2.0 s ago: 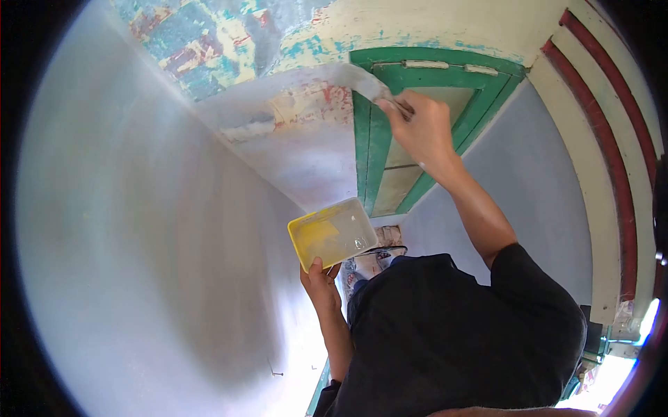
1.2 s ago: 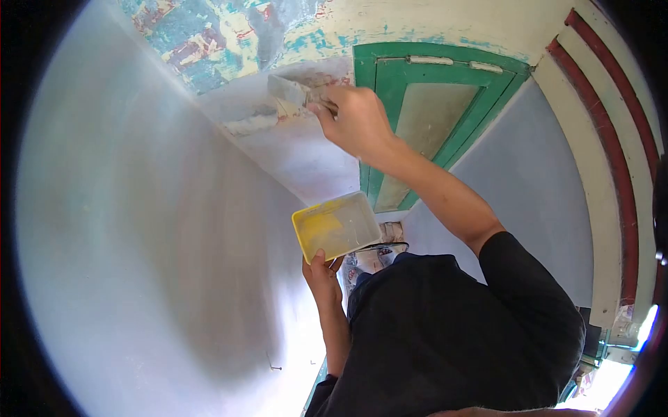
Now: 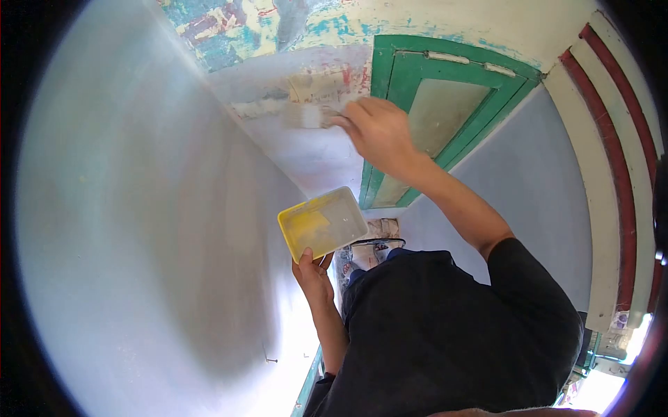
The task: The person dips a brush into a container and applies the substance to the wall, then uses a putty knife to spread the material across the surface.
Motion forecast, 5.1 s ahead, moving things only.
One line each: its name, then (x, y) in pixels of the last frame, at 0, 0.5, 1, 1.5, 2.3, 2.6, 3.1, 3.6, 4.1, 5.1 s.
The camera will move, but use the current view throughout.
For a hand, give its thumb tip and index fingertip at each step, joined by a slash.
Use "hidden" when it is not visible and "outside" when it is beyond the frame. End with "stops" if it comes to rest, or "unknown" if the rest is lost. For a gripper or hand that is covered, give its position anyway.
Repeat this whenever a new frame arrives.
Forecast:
yellow plastic paint tub: (323, 224) (328, 219) (337, 216) (335, 220) (336, 218) (334, 223) (332, 224) (323, 230) (327, 223) (337, 222)
paintbrush with red-tipped handle: (324, 117) (388, 87) (351, 81) (366, 91) (393, 75) (373, 74) (325, 105) (372, 98) (302, 108) (378, 207)
left hand: (307, 249)/(306, 236) (308, 243)/(311, 230) (316, 239)/(318, 226) (316, 243)/(317, 231) (317, 241)/(317, 228) (316, 247)/(315, 234) (316, 247)/(316, 235) (307, 254)/(307, 243) (309, 249)/(310, 236) (323, 245)/(312, 232)
right hand: (337, 120)/(351, 115) (399, 98)/(416, 105) (363, 88)/(382, 92) (382, 99)/(403, 104) (400, 84)/(419, 91) (391, 84)/(411, 92) (332, 114)/(352, 115) (382, 112)/(389, 110) (327, 124)/(316, 118) (394, 201)/(393, 192)

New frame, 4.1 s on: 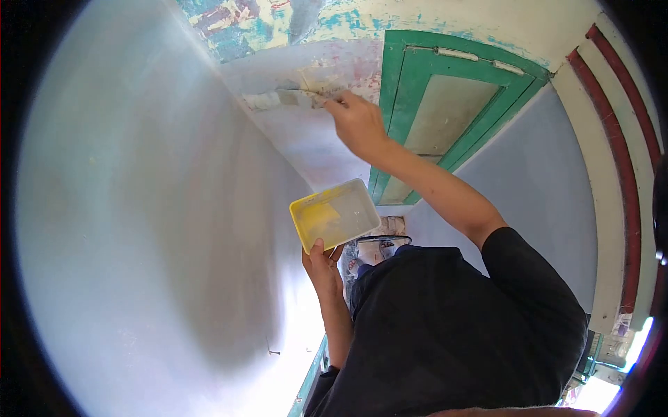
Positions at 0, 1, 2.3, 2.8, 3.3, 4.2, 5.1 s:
yellow plastic paint tub: (335, 216) (345, 215) (365, 213) (371, 215) (367, 216) (345, 213) (342, 209)
paintbrush with red-tipped handle: (313, 100) (387, 199) (395, 195) (386, 212) (410, 215) (398, 214) (416, 206)
left hand: (316, 240)/(317, 228) (330, 236)/(319, 224) (352, 233)/(341, 220) (359, 234)/(345, 217) (358, 236)/(342, 218) (333, 232)/(321, 220) (329, 229)/(318, 218)
right hand: (337, 116)/(327, 110) (403, 193)/(402, 184) (411, 206)/(409, 197) (414, 221)/(401, 211) (433, 223)/(424, 216) (428, 215)/(412, 211) (451, 211)/(434, 208)

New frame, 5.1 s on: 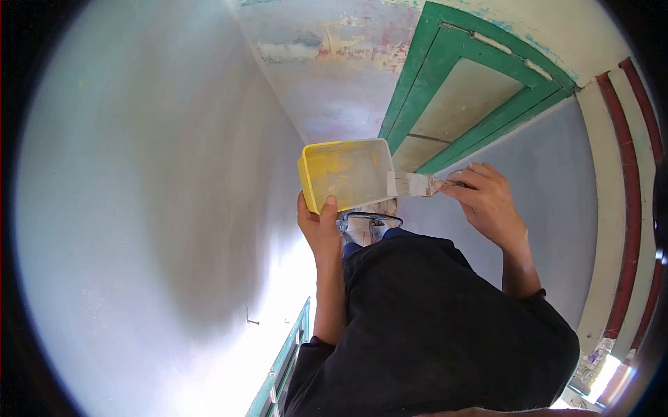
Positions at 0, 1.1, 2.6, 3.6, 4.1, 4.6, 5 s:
yellow plastic paint tub: (348, 176) (329, 197) (313, 219) (315, 213) (316, 214) (319, 217) (323, 217)
paintbrush with red-tipped handle: (428, 185) (376, 142) (296, 95) (277, 78) (287, 74) (283, 81) (264, 77)
left hand: (331, 196)/(319, 182) (310, 221)/(308, 209) (298, 246)/(293, 233) (300, 240)/(295, 226) (301, 241)/(295, 228) (301, 243)/(298, 231) (309, 243)/(303, 231)
right hand: (463, 196)/(447, 190) (387, 150)/(377, 146) (292, 105)/(299, 101) (273, 94)/(281, 89) (278, 84)/(289, 81) (275, 95)/(288, 91) (260, 94)/(271, 89)

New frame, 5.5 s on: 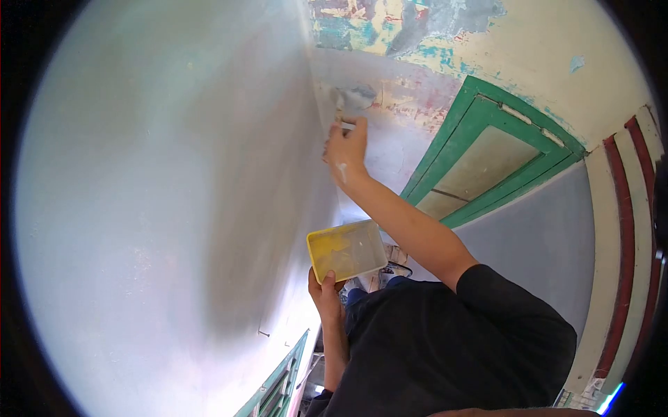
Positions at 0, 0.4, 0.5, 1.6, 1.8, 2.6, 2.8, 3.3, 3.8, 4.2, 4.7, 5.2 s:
paintbrush with red-tipped handle: (339, 115) (345, 115) (326, 113) (369, 110) (405, 135) (355, 122) (415, 142) (375, 123) (360, 134) (371, 159) (377, 153) (418, 153)
right hand: (332, 124)/(342, 122) (339, 123)/(347, 123) (323, 124)/(331, 123) (365, 116)/(371, 115) (399, 144)/(407, 143) (354, 129)/(362, 129) (413, 144)/(420, 147) (371, 129)/(379, 133) (358, 136)/(365, 138) (373, 164)/(379, 165) (375, 159)/(381, 160) (416, 159)/(419, 167)

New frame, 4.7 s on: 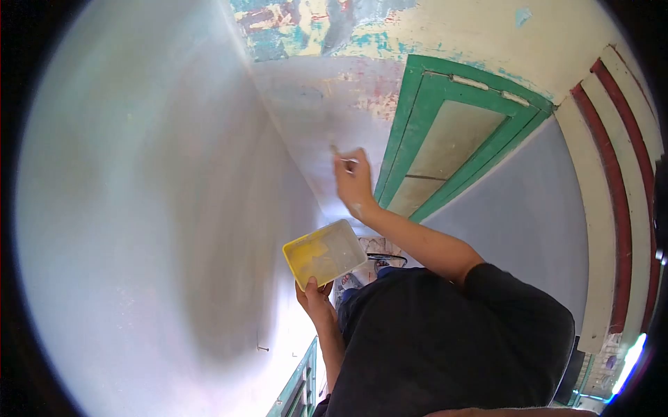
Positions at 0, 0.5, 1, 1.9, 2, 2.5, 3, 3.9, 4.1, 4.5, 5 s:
yellow plastic paint tub: (325, 254) (320, 260) (325, 255) (326, 250) (328, 248) (334, 239) (337, 230) (339, 229) (337, 227) (342, 222) (342, 224)
paintbrush with red-tipped handle: (335, 152) (375, 144) (361, 112) (378, 130) (342, 117) (402, 113) (379, 97) (373, 136) (401, 132) (385, 127) (380, 133)
left hand: (310, 279)/(307, 266) (306, 284)/(300, 272) (312, 278)/(305, 265) (312, 274)/(306, 260) (314, 272)/(308, 258) (317, 260)/(313, 248) (320, 253)/(317, 239) (321, 249)/(319, 238) (320, 249)/(317, 236) (324, 242)/(322, 231) (323, 244)/(320, 233)
right hand: (334, 159)/(341, 158) (374, 150)/(379, 157) (361, 122)/(369, 114) (374, 136)/(381, 136) (349, 126)/(363, 122) (396, 126)/(410, 133) (377, 104)/(385, 110) (378, 145)/(388, 154) (399, 143)/(408, 154) (387, 137)/(397, 142) (388, 140)/(394, 142)

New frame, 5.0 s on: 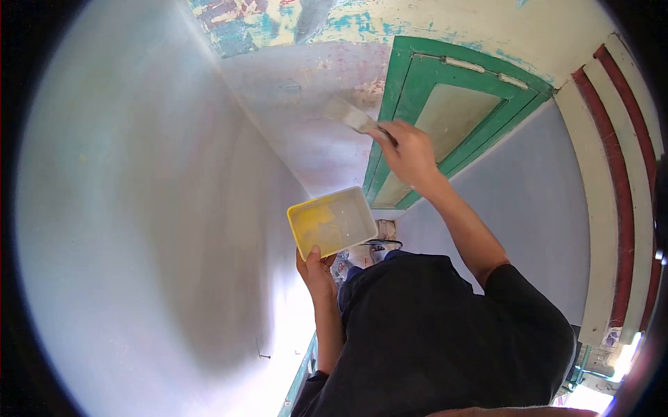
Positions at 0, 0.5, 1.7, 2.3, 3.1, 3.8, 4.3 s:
yellow plastic paint tub: (332, 223) (322, 239) (362, 219) (358, 223) (359, 212) (355, 212) (349, 213)
paintbrush with red-tipped handle: (366, 125) (392, 121) (408, 216) (412, 215) (442, 206) (420, 205) (418, 206)
left hand: (313, 246)/(310, 234) (307, 263)/(304, 250) (348, 242)/(333, 225) (349, 244)/(332, 228) (350, 233)/(334, 219) (340, 232)/(329, 218) (337, 235)/(325, 223)
right hand: (375, 132)/(382, 133) (397, 135)/(401, 133) (417, 221)/(430, 212) (426, 215)/(439, 209) (453, 209)/(465, 205) (433, 205)/(444, 202) (430, 207)/(442, 204)

